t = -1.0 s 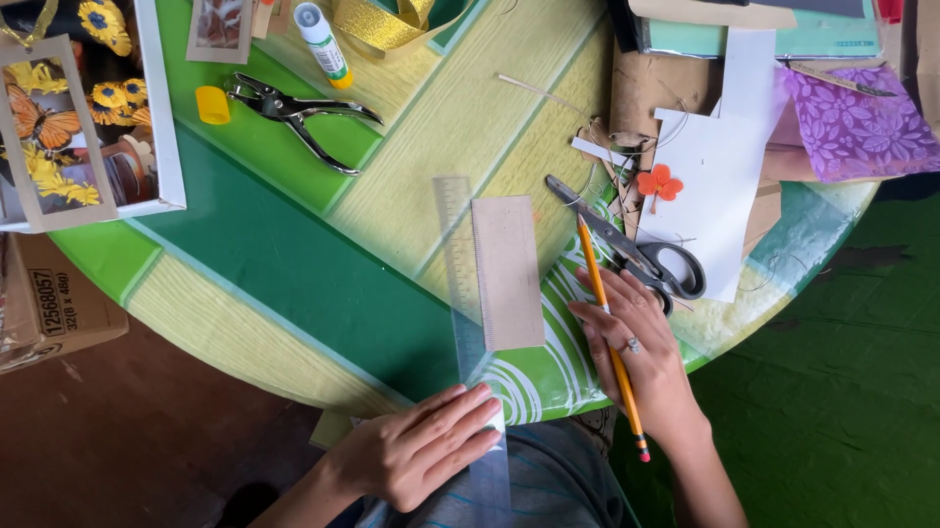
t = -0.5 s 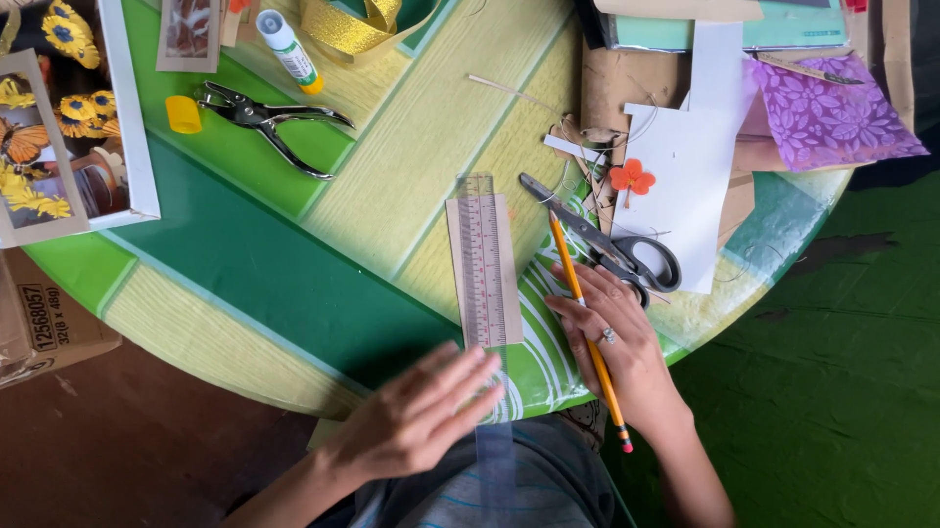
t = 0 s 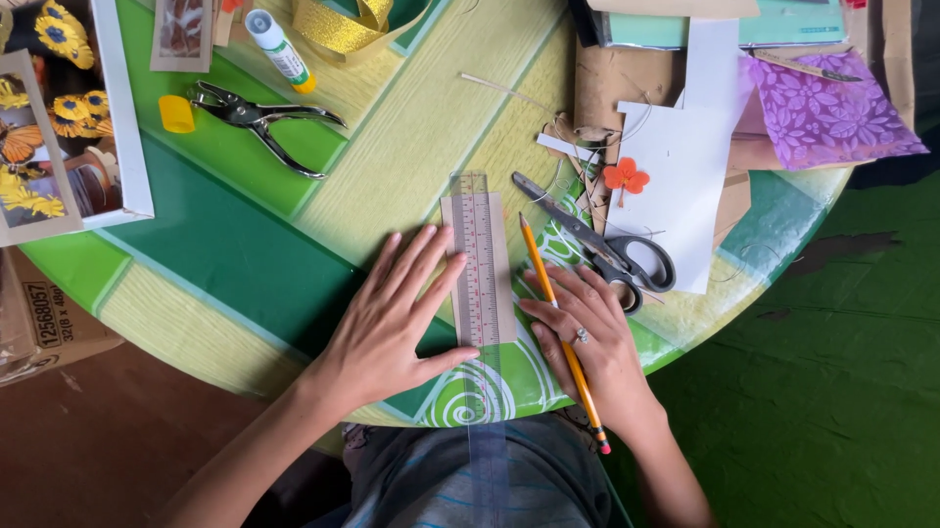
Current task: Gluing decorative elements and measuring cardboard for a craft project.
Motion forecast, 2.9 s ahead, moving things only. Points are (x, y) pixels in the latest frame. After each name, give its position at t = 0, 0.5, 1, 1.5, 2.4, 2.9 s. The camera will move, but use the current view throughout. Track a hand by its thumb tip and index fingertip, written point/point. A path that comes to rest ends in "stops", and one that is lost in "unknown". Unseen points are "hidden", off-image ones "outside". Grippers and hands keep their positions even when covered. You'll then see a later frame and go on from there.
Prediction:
yellow pencil with red eraser: (564, 331) (556, 330) (555, 330) (555, 330) (586, 306) (584, 306)
left hand: (483, 355)/(465, 251) (490, 345)/(476, 239) stops
right hand: (532, 329)/(521, 305) (522, 330)/(517, 308) (521, 328)/(516, 308) (521, 330)/(517, 307) (570, 277)/(545, 257) (569, 278)/(542, 264)

